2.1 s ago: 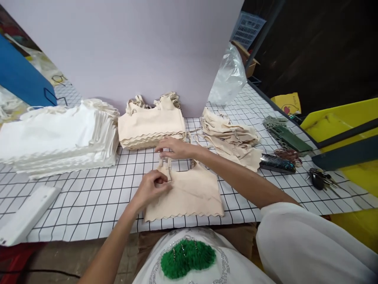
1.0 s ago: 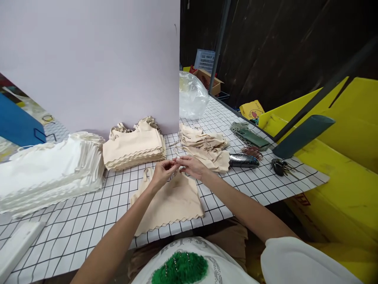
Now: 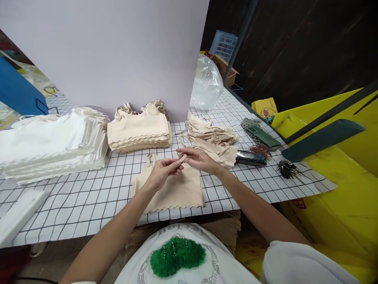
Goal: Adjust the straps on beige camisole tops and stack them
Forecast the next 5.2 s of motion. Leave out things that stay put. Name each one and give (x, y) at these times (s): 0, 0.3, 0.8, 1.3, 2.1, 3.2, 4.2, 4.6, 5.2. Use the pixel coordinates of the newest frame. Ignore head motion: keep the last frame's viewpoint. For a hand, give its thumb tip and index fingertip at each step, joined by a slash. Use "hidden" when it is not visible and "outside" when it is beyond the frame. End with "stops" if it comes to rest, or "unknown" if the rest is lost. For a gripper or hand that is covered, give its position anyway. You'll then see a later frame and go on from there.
beige camisole top: (215, 148) (215, 148) (215, 148) (215, 148) (215, 148) (215, 148) (215, 148) (209, 144) (192, 133)
left hand: (183, 162)/(183, 164) (180, 164)/(179, 165) (181, 167)/(181, 167) (181, 180)/(179, 179) unknown
right hand: (182, 159)/(174, 154) (179, 163)/(177, 163) (181, 161)/(182, 163) (185, 170)/(184, 174) (181, 172)/(180, 177) (180, 174)/(180, 179) (218, 143)/(220, 147) (209, 151)/(216, 151) (209, 98)/(210, 104)

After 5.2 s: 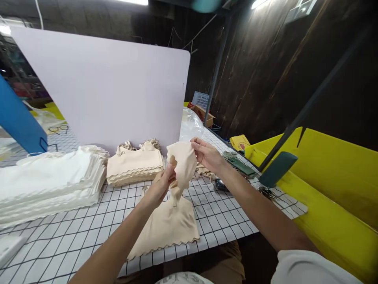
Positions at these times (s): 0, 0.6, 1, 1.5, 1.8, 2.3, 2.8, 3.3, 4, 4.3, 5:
beige camisole top: (182, 164) (173, 170) (161, 167) (156, 173) (152, 173) (150, 165) (151, 154) (155, 141) (161, 206) (163, 210) (161, 222)
left hand: (177, 166)/(182, 177) (168, 150)/(165, 154) (178, 147)/(175, 149) (159, 145)/(156, 150) (155, 150)/(151, 152) (132, 160)/(127, 162) (123, 139)/(112, 144) (127, 133)/(123, 133) (131, 215)/(136, 214) (127, 232)/(139, 228) (137, 189)/(142, 189)
right hand: (191, 143)/(192, 145) (172, 150)/(175, 143) (170, 153)/(166, 146) (168, 151)/(163, 147) (159, 155)/(159, 150) (168, 141)/(172, 144) (180, 136)/(186, 134) (178, 135)/(184, 133) (191, 197)/(187, 199) (195, 213)/(190, 216) (154, 195)/(153, 197)

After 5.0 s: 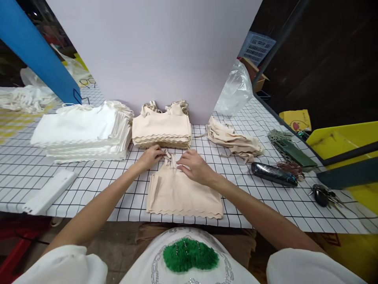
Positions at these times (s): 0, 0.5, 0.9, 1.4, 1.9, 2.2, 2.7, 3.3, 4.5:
left hand: (161, 154)/(165, 155) (156, 158)/(160, 157) (152, 167)/(151, 171) (160, 169)/(160, 169) (165, 166)/(163, 166) (168, 168)/(165, 169) (172, 171)/(170, 171) (176, 182)/(175, 182) (175, 182)/(175, 183)
right hand: (178, 166)/(177, 167) (165, 156)/(165, 160) (170, 154)/(168, 158) (161, 163)/(162, 167) (167, 166)/(167, 169) (169, 165)/(168, 169) (172, 168)/(172, 171) (182, 173)/(180, 177) (179, 178)/(179, 182)

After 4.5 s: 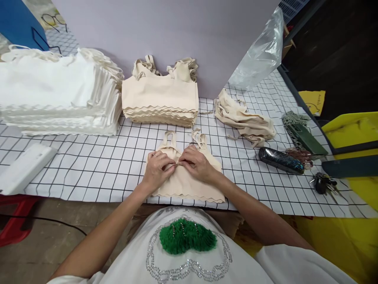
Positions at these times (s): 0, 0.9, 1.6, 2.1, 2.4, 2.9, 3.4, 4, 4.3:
beige camisole top: (184, 180) (186, 177) (182, 174) (186, 175) (187, 177) (183, 176) (186, 176) (190, 181) (193, 182)
left hand: (174, 164)/(174, 165) (167, 163)/(164, 165) (151, 172)/(143, 162) (151, 170)/(151, 164) (179, 149)/(180, 147) (192, 133)/(196, 135) (201, 132)/(203, 135) (213, 139)/(206, 145) (213, 148)/(204, 152)
right hand: (179, 160)/(179, 165) (167, 133)/(170, 139) (215, 172)/(224, 182) (221, 174)/(224, 182) (213, 147)/(210, 151) (205, 161)/(201, 159) (202, 136)/(202, 136) (210, 137)/(202, 136) (214, 136)/(207, 134)

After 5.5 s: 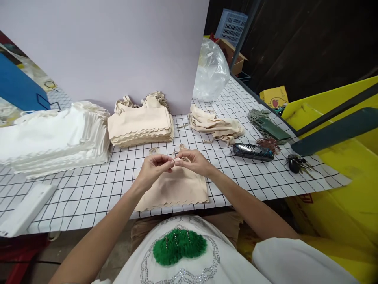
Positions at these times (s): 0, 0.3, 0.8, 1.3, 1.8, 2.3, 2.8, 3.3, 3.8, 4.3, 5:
beige camisole top: hidden hidden hidden hidden hidden (215, 123) (215, 123) (216, 121) (226, 105) (195, 144) (159, 142)
left hand: (178, 162)/(174, 164) (178, 166)/(176, 166) (183, 175)/(181, 175) (185, 175)/(182, 177) (183, 175)/(180, 177) (182, 175)/(179, 177) (181, 175)/(180, 170) (174, 189)/(172, 169) (166, 168)/(169, 159) (188, 127)/(190, 129) (171, 114)/(174, 114)
right hand: (172, 163)/(172, 163) (180, 159)/(180, 163) (187, 165)/(188, 170) (187, 168)/(190, 174) (183, 168)/(184, 175) (177, 146)/(182, 151) (186, 148)/(181, 148) (213, 138)/(209, 133) (235, 80)/(234, 89) (186, 100)/(200, 103) (177, 117)/(175, 124)

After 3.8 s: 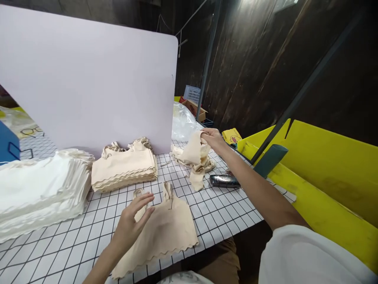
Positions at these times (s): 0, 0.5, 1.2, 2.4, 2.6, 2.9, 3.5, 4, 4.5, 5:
beige camisole top: (194, 149) (173, 179) (149, 181) (154, 183) (149, 179) (147, 176) (135, 155) (149, 171) (150, 190) (154, 221)
left hand: (152, 207)/(155, 197) (169, 167)/(171, 168) (157, 159)/(158, 157) (134, 164)/(132, 168) (125, 163)/(124, 167) (123, 166)/(123, 166) (56, 112)/(57, 133) (114, 158)/(110, 161) (119, 192)/(117, 194) (118, 255)/(135, 246)
right hand: (197, 133)/(198, 138) (166, 149)/(176, 151) (161, 160)/(159, 164) (167, 175)/(172, 170) (171, 162)/(178, 164) (172, 149)/(174, 154) (191, 124)/(194, 129) (180, 146)/(184, 145) (180, 179)/(183, 181) (190, 234)/(185, 231)

